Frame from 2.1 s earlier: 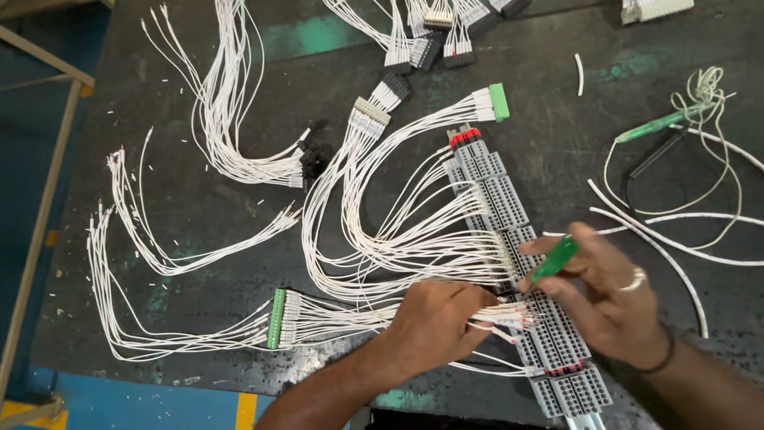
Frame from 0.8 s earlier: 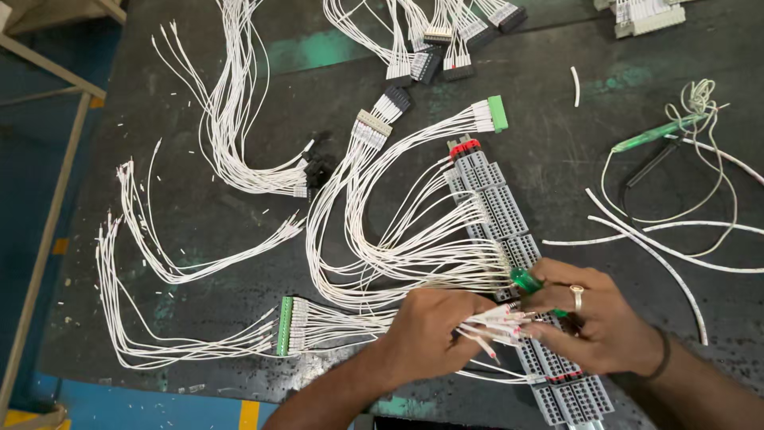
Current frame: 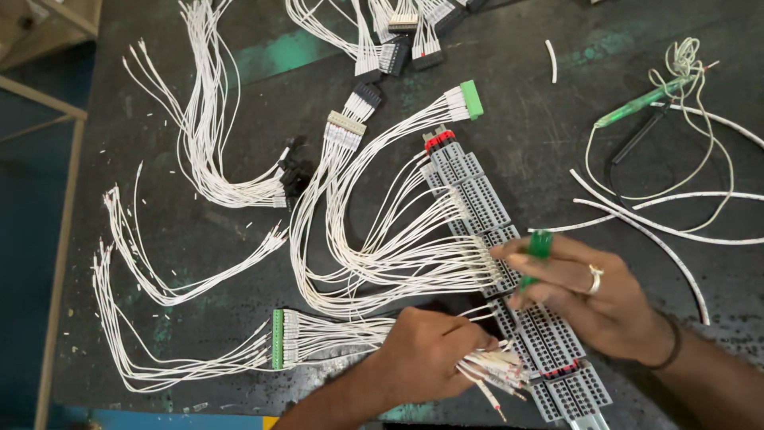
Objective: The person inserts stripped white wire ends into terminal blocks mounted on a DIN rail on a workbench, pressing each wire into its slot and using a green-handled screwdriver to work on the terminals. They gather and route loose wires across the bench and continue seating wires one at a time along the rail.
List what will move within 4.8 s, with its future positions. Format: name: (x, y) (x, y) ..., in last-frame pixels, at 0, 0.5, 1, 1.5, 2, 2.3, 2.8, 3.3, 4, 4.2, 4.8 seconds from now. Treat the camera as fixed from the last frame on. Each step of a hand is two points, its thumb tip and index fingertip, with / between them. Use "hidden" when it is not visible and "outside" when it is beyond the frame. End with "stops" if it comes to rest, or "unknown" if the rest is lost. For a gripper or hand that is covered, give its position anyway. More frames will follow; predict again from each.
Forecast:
green-handled screwdriver: (535, 259) (521, 306) (510, 305) (508, 323) (532, 256) (506, 294) (501, 295) (528, 281) (500, 304) (496, 303) (507, 284)
left hand: (488, 369)/(487, 348) (484, 363)/(481, 342) (483, 354)/(489, 338) (485, 358)/(488, 340) (458, 332)/(470, 317) (469, 348)/(474, 331) (468, 347)/(478, 328) (476, 351)/(481, 333) (480, 344)/(485, 324) (479, 342)/(484, 324) (465, 335)/(468, 314)
right hand: (537, 288)/(511, 252) (520, 325)/(512, 276) (516, 331)/(506, 302) (524, 336)/(502, 334) (544, 286)/(530, 286) (518, 349)/(510, 328) (512, 342)/(502, 325) (531, 298)/(536, 240) (514, 326)/(493, 312) (512, 324)/(487, 312) (522, 332)/(515, 313)

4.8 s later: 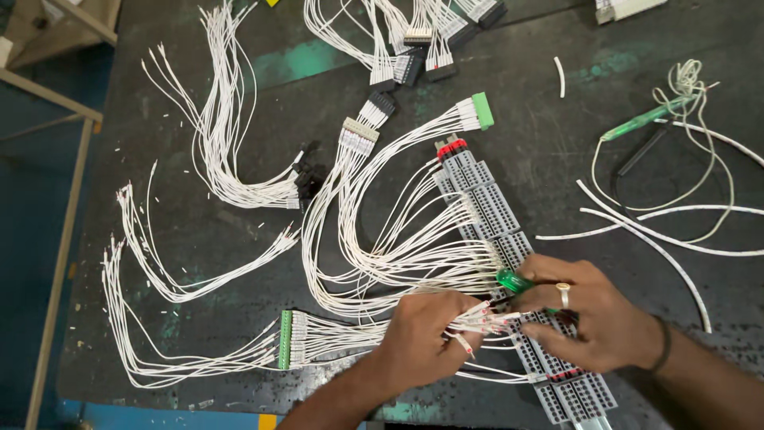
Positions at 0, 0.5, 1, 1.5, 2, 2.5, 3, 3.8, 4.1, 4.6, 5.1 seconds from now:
green-handled screwdriver: (516, 283) (524, 291) (529, 336) (521, 350) (545, 373) (680, 377) (519, 307) (540, 308) (530, 328) (540, 341) (586, 230)
left hand: (475, 330)/(479, 310) (501, 393)/(505, 370) (511, 398)/(508, 375) (515, 395)/(516, 375) (518, 387)/(516, 373) (504, 381)/(517, 365) (483, 356)/(491, 337) (493, 378)/(495, 359) (495, 375)/(499, 355) (502, 375)/(501, 349) (458, 350)/(495, 331)
right hand: (530, 329)/(523, 311) (538, 338)/(518, 323) (530, 357)/(508, 315) (528, 365)/(501, 335) (557, 395)/(551, 384) (609, 350)/(615, 320) (543, 358)/(534, 340) (546, 334)/(549, 272) (529, 346)/(518, 306) (548, 363)/(531, 358) (579, 260)/(576, 259)

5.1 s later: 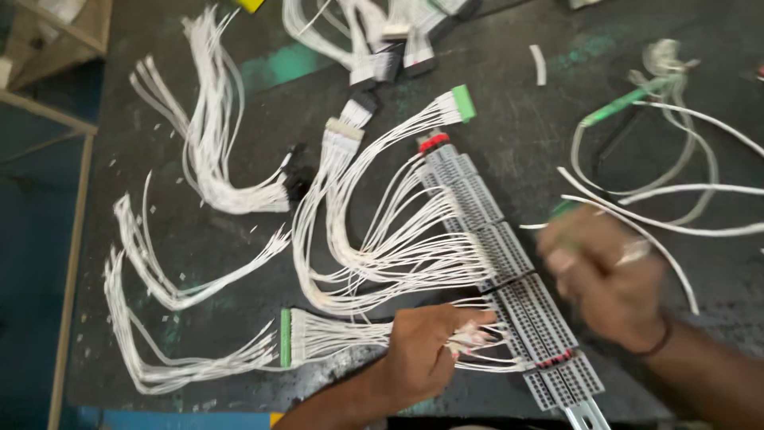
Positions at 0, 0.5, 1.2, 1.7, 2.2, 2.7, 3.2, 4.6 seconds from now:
green-handled screwdriver: (563, 217) (508, 288) (527, 268) (506, 289) (504, 295) (503, 273) (500, 285) (520, 339)
left hand: (446, 342)/(480, 322) (475, 341)/(486, 318) (465, 350)/(476, 324) (472, 349)/(479, 324) (485, 337)/(478, 318) (462, 327)/(470, 306) (464, 333)/(475, 315) (482, 368)/(496, 344)
right hand: (559, 247)/(555, 246) (521, 333)/(514, 317) (531, 294)/(531, 228) (509, 306)/(500, 268) (522, 313)/(496, 305) (528, 296)/(511, 295) (507, 332)/(506, 315) (528, 359)/(517, 350)

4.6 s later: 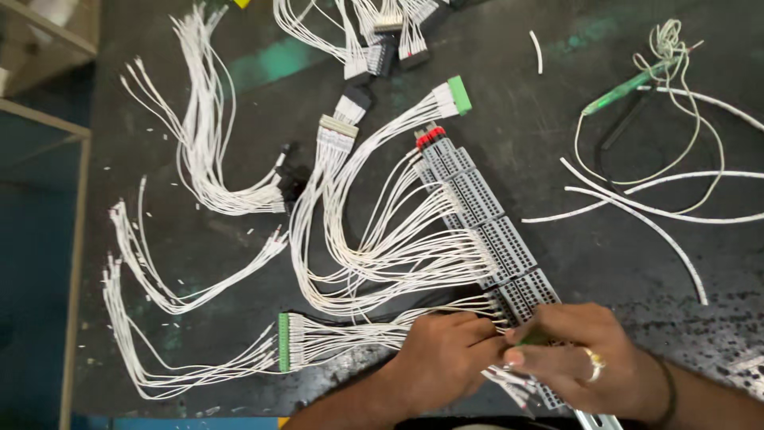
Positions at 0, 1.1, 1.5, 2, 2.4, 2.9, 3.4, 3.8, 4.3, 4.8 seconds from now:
green-handled screwdriver: (526, 339) (499, 308) (518, 320) (515, 353) (529, 365) (507, 293) (507, 291) (532, 291) (518, 325) (498, 388)
left hand: (489, 370)/(502, 345) (493, 364)/(491, 344) (502, 380)/(501, 364) (490, 381)/(499, 358) (490, 379)/(504, 356) (466, 359)/(480, 339) (476, 349)/(485, 328) (498, 380)/(496, 363) (477, 384)/(484, 360) (495, 388)/(498, 350)
right hand: (536, 359)/(524, 351) (523, 363)/(509, 338) (523, 346)/(499, 292) (531, 386)/(509, 367) (557, 402)/(538, 388) (544, 346)/(525, 330) (525, 341)/(512, 325) (539, 317)/(530, 266) (522, 339)/(506, 301) (510, 391)/(499, 367)

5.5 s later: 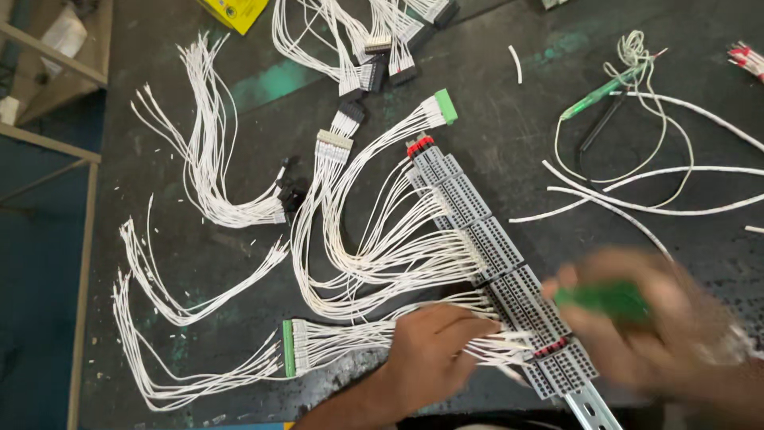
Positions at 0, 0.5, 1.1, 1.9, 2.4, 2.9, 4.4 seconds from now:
green-handled screwdriver: (593, 299) (497, 291) (516, 273) (494, 347) (592, 301) (489, 289) (486, 275)
left hand: (467, 348)/(486, 331) (469, 343)/(475, 324) (489, 362)/(486, 339) (475, 347)/(482, 329) (479, 337)/(488, 320) (472, 331)/(468, 321) (474, 329)/(467, 310)
right hand: (552, 294)/(567, 270) (518, 338)/(509, 322) (521, 297)/(513, 244) (503, 373)/(504, 345) (543, 311)/(543, 297) (525, 339)/(508, 316) (495, 288)/(479, 253)

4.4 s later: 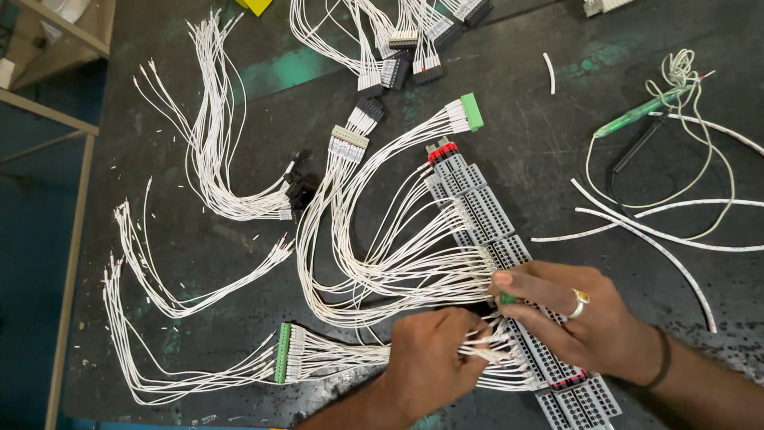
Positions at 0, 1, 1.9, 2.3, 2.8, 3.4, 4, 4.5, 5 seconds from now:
green-handled screwdriver: (506, 296) (528, 274) (538, 284) (522, 355) (527, 362) (534, 371) (536, 384) (500, 306) (503, 305)
left hand: (484, 348)/(479, 328) (476, 358)/(490, 337) (510, 401)/(512, 391) (506, 383)/(501, 373) (511, 381)/(504, 366) (503, 391)/(502, 366) (500, 383)/(503, 365) (488, 352)/(481, 344) (493, 349)/(486, 341)
right hand: (513, 310)/(502, 274) (546, 301)/(533, 300) (550, 326)/(529, 322) (523, 366)/(504, 331) (518, 374)/(489, 354) (542, 384)/(516, 388) (565, 397)/(541, 359) (525, 347)/(514, 335) (519, 355)/(512, 335)

